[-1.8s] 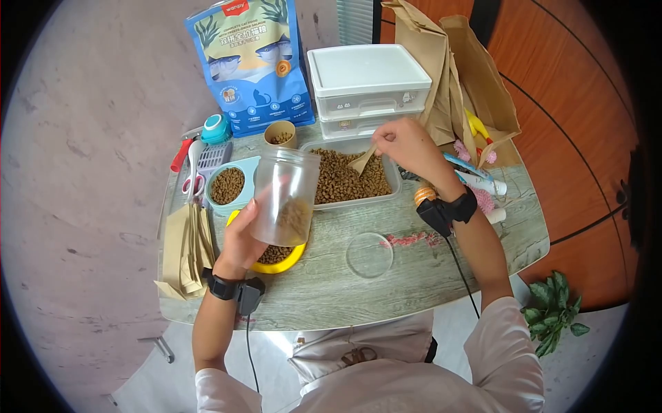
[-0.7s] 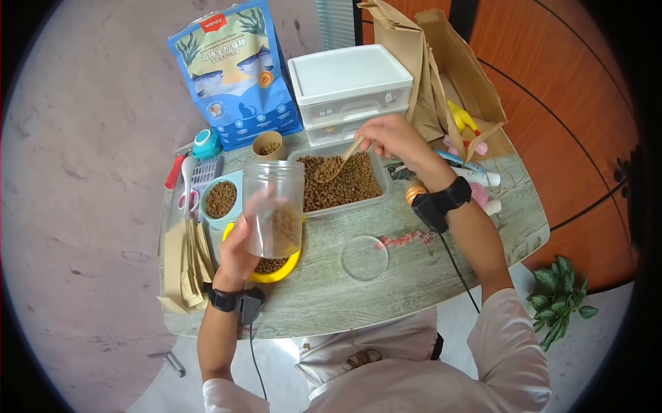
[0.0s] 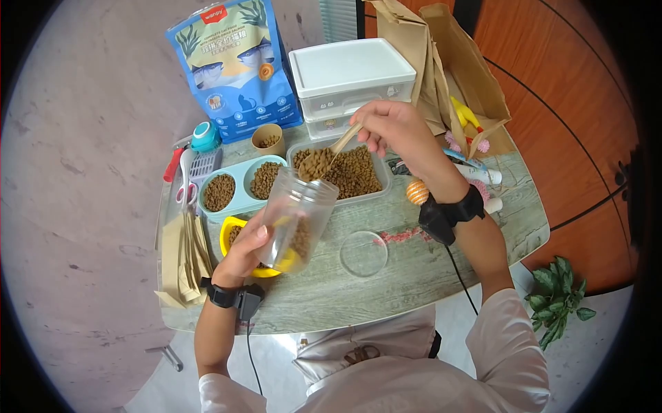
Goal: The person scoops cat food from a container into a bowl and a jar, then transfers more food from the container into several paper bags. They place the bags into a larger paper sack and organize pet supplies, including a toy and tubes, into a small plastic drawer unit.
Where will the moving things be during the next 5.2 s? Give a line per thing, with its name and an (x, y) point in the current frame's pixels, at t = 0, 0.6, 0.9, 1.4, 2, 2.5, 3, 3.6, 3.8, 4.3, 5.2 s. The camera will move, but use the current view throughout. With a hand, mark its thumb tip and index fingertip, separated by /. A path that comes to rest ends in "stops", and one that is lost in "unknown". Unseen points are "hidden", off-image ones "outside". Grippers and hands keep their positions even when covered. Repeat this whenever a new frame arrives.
clear plastic jar: (296, 221) (284, 211) (267, 201) (260, 201) (250, 193) (269, 202) (270, 206) (286, 219) (288, 221) (269, 207) (269, 205)
wooden spoon: (333, 152) (311, 153) (339, 122) (358, 147) (363, 155) (345, 164) (344, 159) (330, 144) (308, 167) (348, 143) (342, 163)
left hand: (265, 230)/(294, 203) (254, 227)/(277, 188) (255, 229)/(266, 182) (243, 219)/(256, 177) (238, 206)/(250, 174) (266, 218)/(260, 180) (258, 223)/(267, 185) (272, 239)/(282, 192) (273, 241)/(279, 194) (253, 226)/(265, 188) (252, 220)/(264, 184)
right hand: (363, 117)/(351, 123) (349, 130)/(332, 128) (375, 97)/(364, 100) (364, 132)/(365, 130) (375, 135)/(374, 137) (361, 144)/(356, 151) (365, 133)/(359, 139) (363, 115)/(352, 120) (338, 141)/(324, 144) (367, 112)/(361, 114) (360, 140)/(354, 146)

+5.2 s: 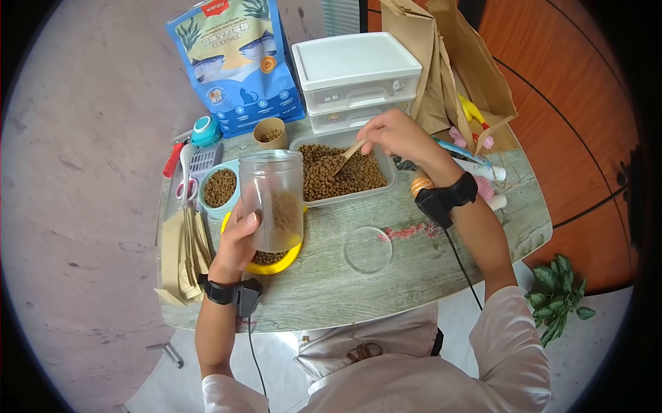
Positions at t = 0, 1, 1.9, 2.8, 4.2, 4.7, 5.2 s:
clear plastic jar: (272, 200) (300, 224) (272, 205) (269, 200) (290, 219) (278, 211) (275, 207)
wooden spoon: (346, 157) (337, 150) (367, 141) (342, 155) (314, 176) (335, 129) (344, 163)
left hand: (255, 216)/(267, 179) (282, 242)/(298, 195) (258, 231)/(271, 181) (251, 218)/(268, 178) (268, 234)/(289, 197) (261, 229)/(279, 181) (252, 216)/(280, 183)
right hand: (365, 134)/(359, 141) (371, 118)/(360, 122) (381, 117)/(380, 118) (366, 131)/(362, 138) (341, 155)/(329, 155) (370, 108)/(361, 106) (358, 146)/(357, 150)

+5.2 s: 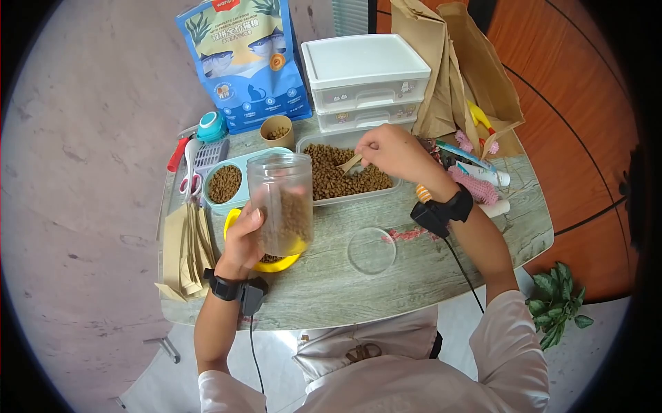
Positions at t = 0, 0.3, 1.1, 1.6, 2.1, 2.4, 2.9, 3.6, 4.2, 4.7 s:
clear plastic jar: (281, 204) (277, 200) (273, 197) (298, 220) (295, 218) (284, 210) (290, 215) (281, 208) (294, 217) (291, 213)
wooden spoon: (351, 163) (351, 162) (351, 145) (341, 146) (315, 163) (359, 136) (350, 167) (349, 155) (334, 148) (306, 170)
left hand: (258, 212)/(286, 180) (253, 210)/(281, 178) (252, 209)/(273, 173) (286, 244)/(302, 190) (287, 248)/(296, 183) (277, 239)/(285, 176) (274, 235)/(293, 191) (266, 231)/(283, 176) (283, 241)/(293, 182) (281, 238)/(286, 187)
right hand: (365, 147)/(364, 151) (366, 146)/(361, 151) (381, 124)/(371, 128) (377, 119)/(366, 123) (358, 146)/(342, 141) (383, 111)/(378, 113) (363, 153)/(361, 160) (370, 131)/(367, 138) (368, 121)/(359, 127) (347, 165)/(334, 156)

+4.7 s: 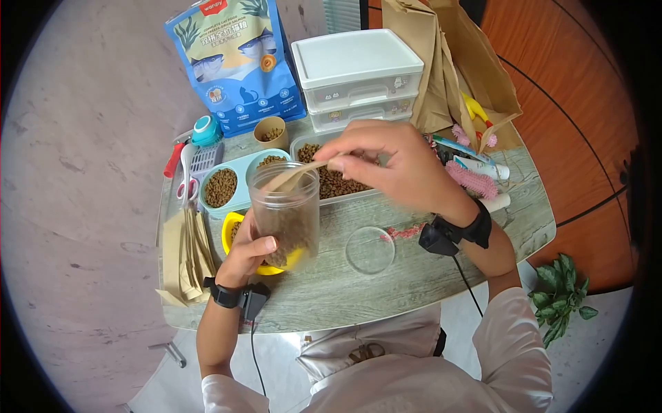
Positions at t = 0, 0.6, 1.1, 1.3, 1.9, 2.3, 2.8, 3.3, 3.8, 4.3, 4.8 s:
clear plastic jar: (286, 216) (278, 208) (273, 206) (271, 203) (287, 217) (288, 217) (278, 210) (286, 219) (274, 216) (288, 218) (289, 218)
wooden spoon: (296, 172) (350, 151) (347, 158) (343, 157) (336, 137) (297, 179) (367, 153) (344, 170) (345, 155) (337, 138) (307, 166)
left hand: (275, 242)/(281, 189) (259, 223)/(277, 186) (257, 222)/(272, 182) (259, 223)/(273, 177) (271, 233)/(285, 193) (277, 241)/(286, 183) (269, 230)/(278, 187) (277, 239)/(288, 189) (259, 232)/(283, 197) (271, 226)/(288, 185) (282, 245)/(287, 187)
right hand: (337, 166)/(325, 156) (364, 132)/(364, 132) (361, 140)/(357, 145) (365, 133)/(361, 139) (369, 113)/(360, 117) (335, 166)/(320, 162) (378, 126)/(379, 126) (355, 152)/(351, 158) (367, 128)/(363, 136) (367, 112)/(358, 119) (343, 152)/(329, 147)

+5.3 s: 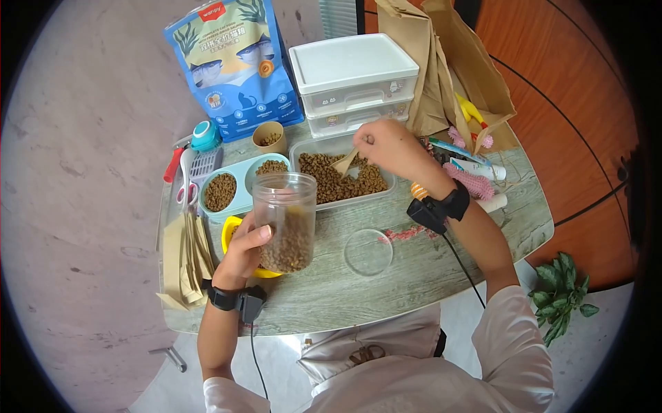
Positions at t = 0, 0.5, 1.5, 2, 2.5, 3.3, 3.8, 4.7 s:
clear plastic jar: (284, 222) (273, 212) (288, 223) (276, 218) (286, 226) (281, 221) (288, 222) (286, 226)
wooden spoon: (346, 161) (341, 163) (295, 191) (374, 155) (347, 179) (344, 165) (333, 143) (355, 162)
left hand: (267, 231)/(284, 199) (260, 224)/(272, 186) (288, 249)/(283, 187) (273, 235)/(277, 187) (275, 242)/(289, 193) (275, 237)/(283, 189) (286, 244)/(285, 189) (274, 243)/(289, 194)
right hand: (358, 143)/(359, 145) (357, 142)/(353, 150) (327, 177)/(312, 176) (378, 128)/(381, 128) (351, 160)/(350, 169) (358, 136)/(350, 143) (358, 117)/(348, 125) (365, 137)/(366, 140)

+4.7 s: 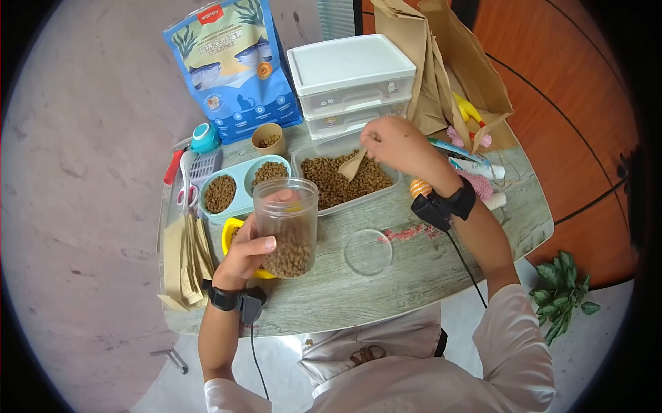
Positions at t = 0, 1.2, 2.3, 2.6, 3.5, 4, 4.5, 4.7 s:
wooden spoon: (354, 163) (332, 149) (339, 170) (338, 170) (304, 190) (367, 152) (341, 182) (340, 177)
left hand: (273, 244)/(288, 195) (282, 246)/(284, 190) (275, 248)/(290, 196) (275, 248)/(290, 195) (286, 252)/(292, 195) (278, 245)/(288, 193) (271, 243)/(292, 196) (267, 241)/(285, 193)
right hand: (363, 137)/(364, 141) (358, 127)/(350, 134) (348, 157)/(351, 159) (351, 152)/(348, 161) (328, 173)/(319, 174) (372, 128)/(374, 128) (350, 165)/(347, 170) (355, 158)/(350, 165)

